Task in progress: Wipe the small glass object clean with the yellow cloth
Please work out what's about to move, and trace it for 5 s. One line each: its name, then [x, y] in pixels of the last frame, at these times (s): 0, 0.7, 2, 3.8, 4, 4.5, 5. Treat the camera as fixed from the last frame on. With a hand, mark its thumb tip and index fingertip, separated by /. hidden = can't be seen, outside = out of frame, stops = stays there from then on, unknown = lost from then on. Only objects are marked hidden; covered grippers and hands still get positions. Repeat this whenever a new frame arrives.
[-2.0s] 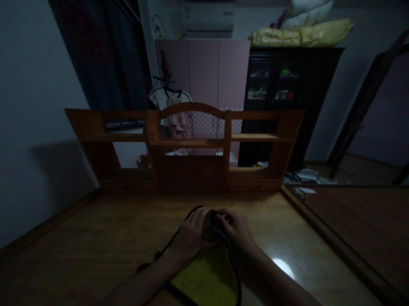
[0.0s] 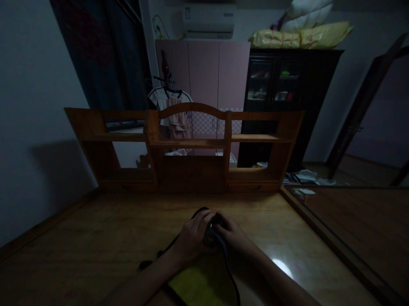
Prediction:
yellow cloth with dark trim: [203, 274] [205, 272] [206, 272] [204, 263] [204, 262] [202, 255] [206, 263]

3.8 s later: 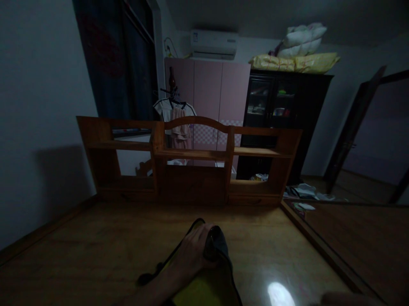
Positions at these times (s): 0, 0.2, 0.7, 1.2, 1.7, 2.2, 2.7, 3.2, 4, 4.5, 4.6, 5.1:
yellow cloth with dark trim: [206, 283] [206, 281] [204, 274] [208, 283] stops

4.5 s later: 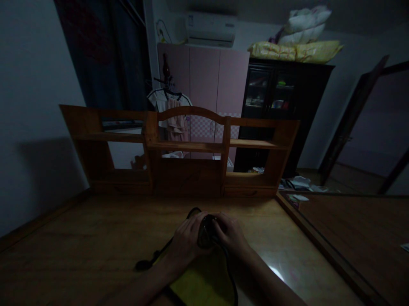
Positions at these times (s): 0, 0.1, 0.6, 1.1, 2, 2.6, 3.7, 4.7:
right hand: [214, 222]/[211, 220] [215, 222]/[211, 220] [215, 223]/[211, 219] [215, 223]/[213, 221] [212, 233]/[207, 217] [211, 231]/[206, 221] [210, 229]/[209, 231] [210, 231]/[205, 226]

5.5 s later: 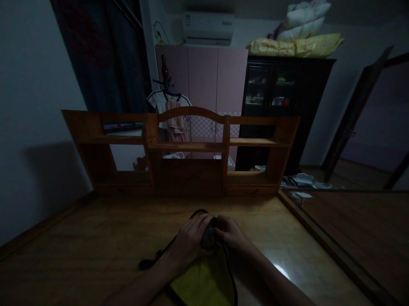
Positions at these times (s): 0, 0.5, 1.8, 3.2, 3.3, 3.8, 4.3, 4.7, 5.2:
right hand: [212, 230]/[213, 228] [212, 230]/[210, 227] [211, 234]/[206, 228] [214, 235]/[208, 227] [213, 235]/[207, 227] [213, 234]/[206, 223] [212, 238]/[206, 224] stops

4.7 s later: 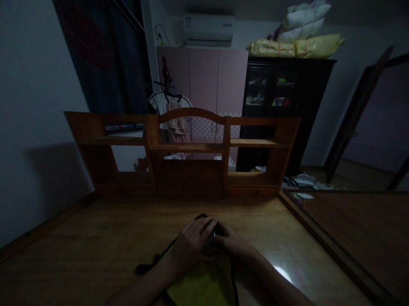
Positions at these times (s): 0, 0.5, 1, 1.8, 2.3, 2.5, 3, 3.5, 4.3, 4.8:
left hand: [216, 253]/[216, 221] [217, 256]/[216, 222] [218, 257]/[217, 223] [215, 244]/[211, 215] [216, 243]/[211, 215] [216, 242]/[211, 215] [216, 245]/[211, 216] [217, 250]/[212, 218] stops
right hand: [211, 238]/[206, 222] [210, 239]/[205, 223] [214, 235]/[205, 223] [219, 228]/[213, 222] [215, 229]/[210, 218] [213, 227]/[211, 220] [216, 220]/[209, 219] [213, 225]/[215, 224] [217, 228]/[217, 224] [215, 227]/[220, 225]

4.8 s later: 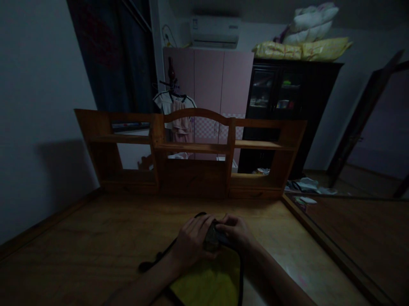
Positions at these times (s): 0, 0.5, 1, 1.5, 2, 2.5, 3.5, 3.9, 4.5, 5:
small glass object: [212, 237] [210, 233] [211, 235] [208, 233] [209, 235] [208, 236] [213, 241] [213, 243] stops
yellow cloth with dark trim: [206, 273] [206, 272] [205, 272] [205, 272] [206, 271] [205, 271] [205, 274] [206, 275] [204, 281] [202, 281]
left hand: [218, 253]/[215, 218] [218, 248]/[212, 215] [217, 249]/[215, 216] [216, 248]/[214, 215] [216, 252]/[218, 219] [216, 250]/[215, 211] [220, 254]/[217, 219] [220, 255]/[218, 222] [220, 260]/[217, 224] [220, 260]/[219, 226]
right hand: [218, 228]/[223, 226] [219, 228]/[219, 223] [218, 227]/[222, 225] [219, 224]/[222, 223] [217, 226]/[223, 224] [215, 227]/[215, 226] [215, 225]/[217, 225] [215, 227]/[210, 223] [218, 236]/[209, 227] [214, 240]/[207, 225]

